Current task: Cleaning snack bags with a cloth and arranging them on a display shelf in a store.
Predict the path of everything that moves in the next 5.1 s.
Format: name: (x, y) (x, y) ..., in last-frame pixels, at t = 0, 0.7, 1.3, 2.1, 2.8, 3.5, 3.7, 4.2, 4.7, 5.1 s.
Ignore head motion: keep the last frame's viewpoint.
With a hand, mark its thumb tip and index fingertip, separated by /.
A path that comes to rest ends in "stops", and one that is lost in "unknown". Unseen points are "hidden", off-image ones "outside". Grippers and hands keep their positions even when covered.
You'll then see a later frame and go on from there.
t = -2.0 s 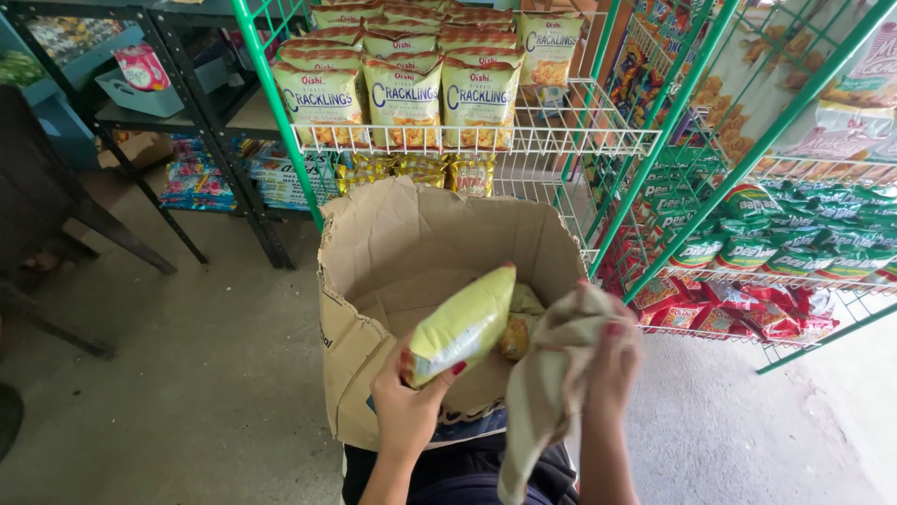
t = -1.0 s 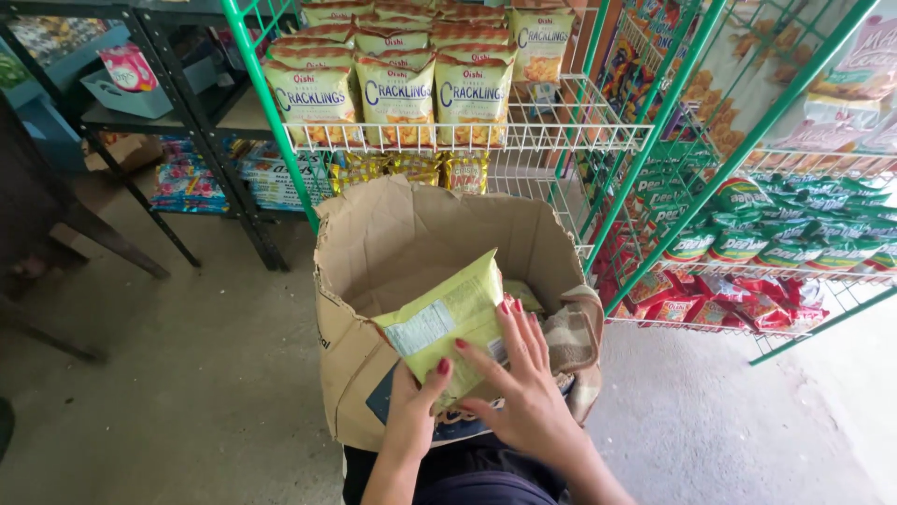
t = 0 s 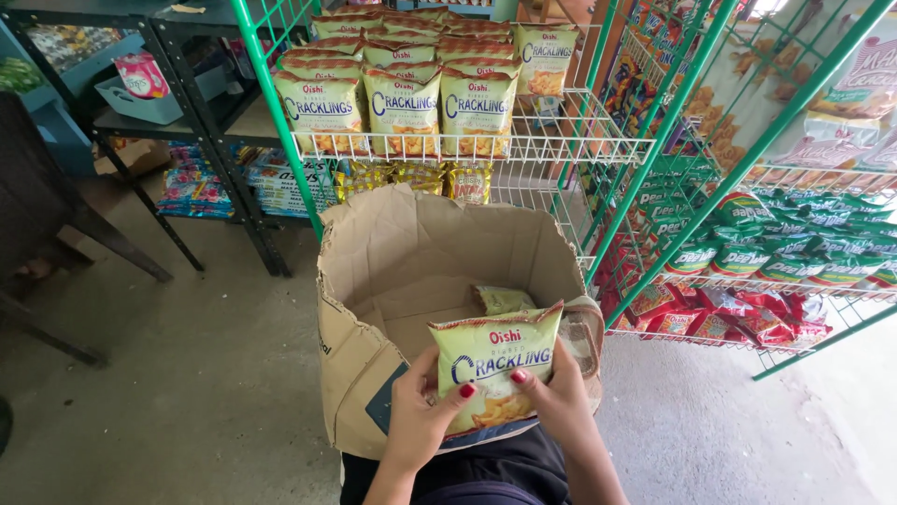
pale green Oishi Cracklings bag: (498, 370) (504, 318) (553, 95) (562, 90) (537, 90) (539, 90) (534, 88) (539, 78) (539, 72) (537, 69)
left hand: (474, 389)/(464, 354) (458, 303)/(454, 281) (510, 76)/(511, 63) (560, 141)/(560, 140) (561, 153)/(552, 154) (562, 148)/(551, 154) (564, 147)/(550, 154) (560, 146)/(554, 153) (566, 151)/(554, 156) (557, 150)/(555, 153)
right hand: (510, 374)/(520, 345) (513, 362)/(542, 307) (563, 131)/(573, 105) (569, 109)/(592, 91) (549, 105)/(572, 88) (546, 111)/(570, 94) (543, 110)/(565, 97) (555, 88)/(574, 68) (528, 120)/(523, 112) (529, 121)/(522, 106)

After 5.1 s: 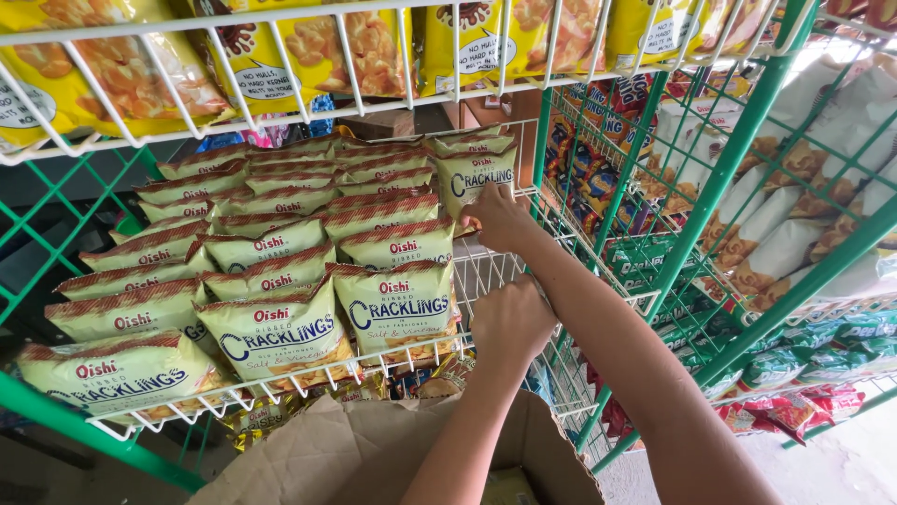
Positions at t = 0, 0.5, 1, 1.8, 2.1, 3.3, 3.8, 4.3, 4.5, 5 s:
pale green Oishi Cracklings bag: (476, 185) (448, 266) stops
brown and white striped cloth: outside outside outside outside outside (420, 497) outside outside outside outside
pale green Oishi Cracklings bag: (510, 488) (510, 488) (510, 488) (510, 488) (503, 486) outside outside outside outside outside
left hand: (528, 303)/(525, 299) (530, 302)/(520, 300) (554, 327)/(575, 305) (476, 494)/(489, 460) (465, 487)/(481, 458) outside outside outside outside outside
right hand: (479, 237)/(467, 219) (466, 211)/(465, 205) outside outside outside outside/(402, 503) outside/(433, 479) outside/(412, 454) (448, 477)/(440, 430) outside

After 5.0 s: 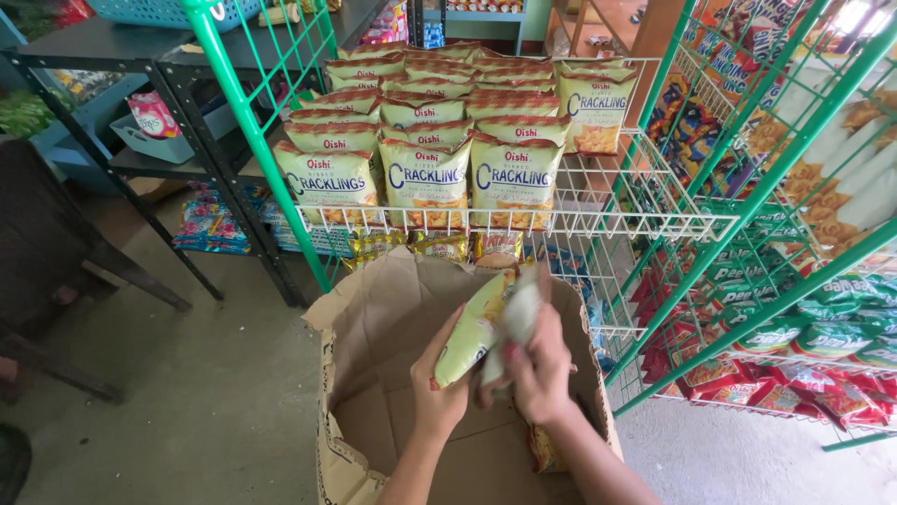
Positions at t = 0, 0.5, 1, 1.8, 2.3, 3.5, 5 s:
brown and white striped cloth: (516, 320) (494, 329) (495, 378) (454, 386) (546, 365) (514, 360) (473, 345)
pale green Oishi Cracklings bag: (472, 331) (436, 338) (444, 357) (476, 317) (464, 336) (484, 332) (445, 316)
left hand: (484, 366)/(459, 312) (456, 357)/(450, 316) (474, 357)/(464, 322) (465, 355)/(456, 316) (444, 341)/(444, 332) (451, 344)/(411, 302) (463, 353)/(441, 313)
right hand: (510, 350)/(504, 319) (502, 346)/(492, 310) (510, 346)/(498, 310) (465, 388)/(449, 342) (550, 290)/(543, 276) (526, 298)/(526, 281) (453, 419)/(440, 376)

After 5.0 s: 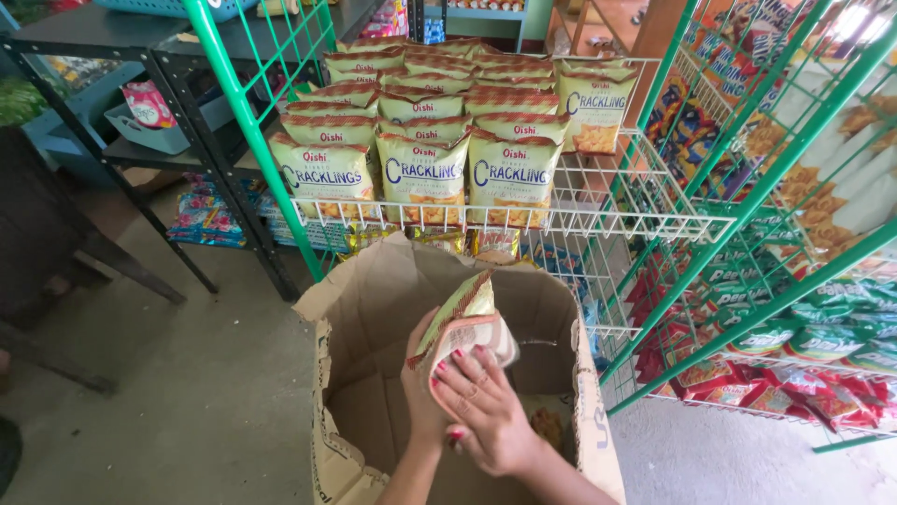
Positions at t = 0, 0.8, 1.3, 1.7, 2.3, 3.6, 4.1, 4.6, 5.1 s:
brown and white striped cloth: (474, 348) (462, 379) (479, 340) (481, 415) (483, 386) (537, 332) (527, 315) (487, 367) (476, 378)
pale green Oishi Cracklings bag: (457, 317) (452, 328) (455, 324) (466, 336) (467, 335) (474, 362) (486, 346) (478, 340) (472, 334)
left hand: (463, 355)/(441, 315) (463, 362)/(433, 324) (467, 363)/(438, 319) (471, 372)/(449, 332) (473, 375)/(452, 334) (476, 380)/(480, 335) (476, 375)/(467, 343) (464, 370)/(462, 339) (448, 371)/(450, 330)
right hand: (451, 422)/(439, 379) (462, 408)/(452, 364) (460, 396)/(449, 354) (485, 346)/(483, 306) (488, 342)/(487, 301) (478, 370)/(483, 348) (533, 320)/(528, 290) (486, 353)/(477, 329) (473, 383)/(454, 360)

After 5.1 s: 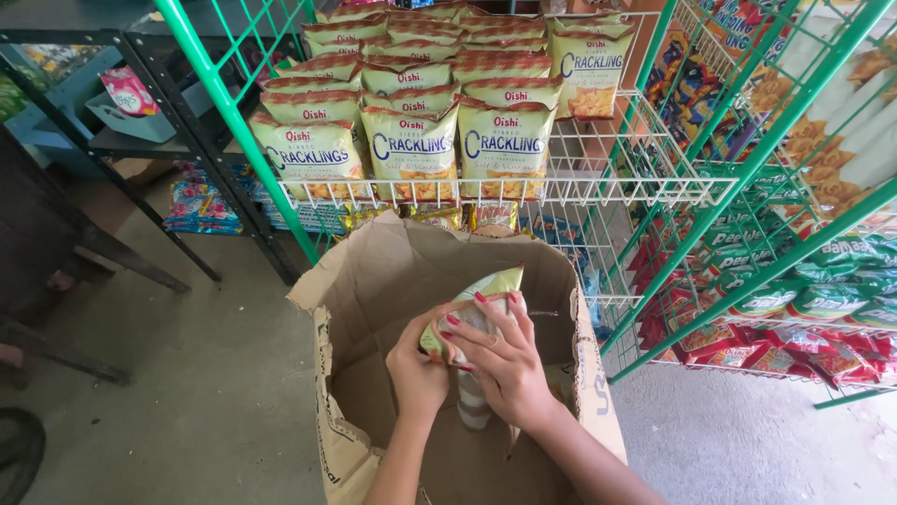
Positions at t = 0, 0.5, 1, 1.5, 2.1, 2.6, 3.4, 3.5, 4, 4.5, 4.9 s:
brown and white striped cloth: (472, 358) (465, 382) (470, 389) (479, 393) (536, 361) (502, 353) (499, 379) (497, 379) (477, 343) (463, 350) (497, 401)
pale green Oishi Cracklings bag: (468, 314) (490, 319) (495, 322) (491, 317) (490, 308) (493, 315) (476, 333) (477, 334) (468, 315) (464, 307) (482, 341)
left hand: (446, 352)/(445, 311) (463, 361)/(463, 324) (471, 357)/(471, 325) (480, 350)/(469, 333) (472, 357)/(456, 304) (489, 363)/(471, 315) (446, 345)/(465, 302) (447, 344)/(462, 302) (428, 347)/(446, 296) (428, 341)/(432, 293) (446, 345)/(476, 303)
right hand: (470, 363)/(450, 341) (463, 365)/(449, 323) (487, 358)/(477, 347) (492, 348)/(501, 346) (470, 364)/(458, 343) (511, 328)/(515, 317) (503, 316)/(510, 304) (496, 320)/(501, 307) (462, 351)/(465, 302) (453, 370)/(446, 317) (511, 299)/(517, 260)

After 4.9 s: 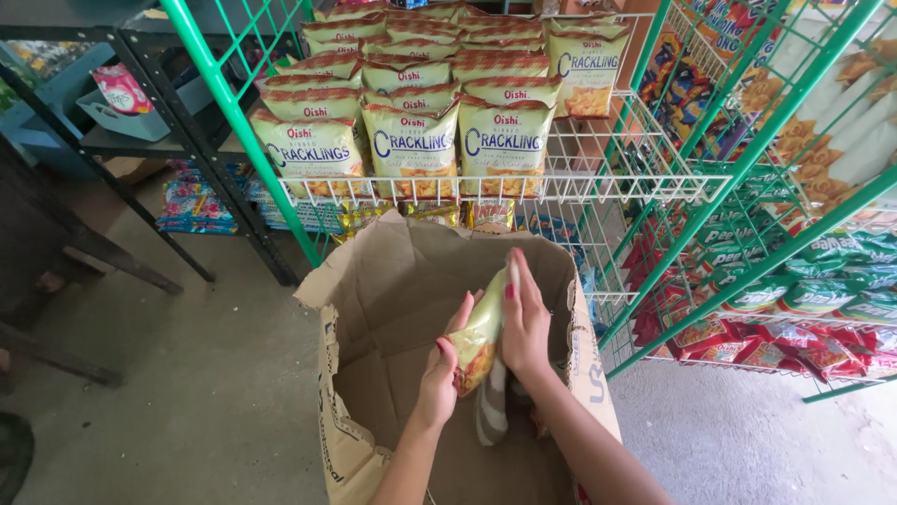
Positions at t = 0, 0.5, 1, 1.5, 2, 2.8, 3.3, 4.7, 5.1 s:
brown and white striped cloth: (493, 393) (468, 363) (509, 401) (495, 364) (471, 298) (488, 366) (479, 312) (514, 390) (499, 355)
pale green Oishi Cracklings bag: (478, 334) (458, 309) (480, 326) (477, 340) (449, 319) (441, 319) (427, 326) (465, 374) (464, 369)
left hand: (443, 338)/(472, 296) (416, 340)/(437, 289) (430, 323)/(423, 282) (483, 367)/(477, 312) (460, 340)/(442, 295) (443, 323)/(412, 300) (405, 310)/(435, 314) (450, 328)/(468, 335) (451, 354)/(474, 331)
right hand: (506, 292)/(512, 254) (464, 345)/(486, 295) (535, 290)/(519, 276) (521, 303)/(502, 302) (463, 342)/(456, 322) (489, 309)/(476, 299) (473, 354)/(445, 325) (493, 313)/(488, 310) (481, 320)/(485, 304)

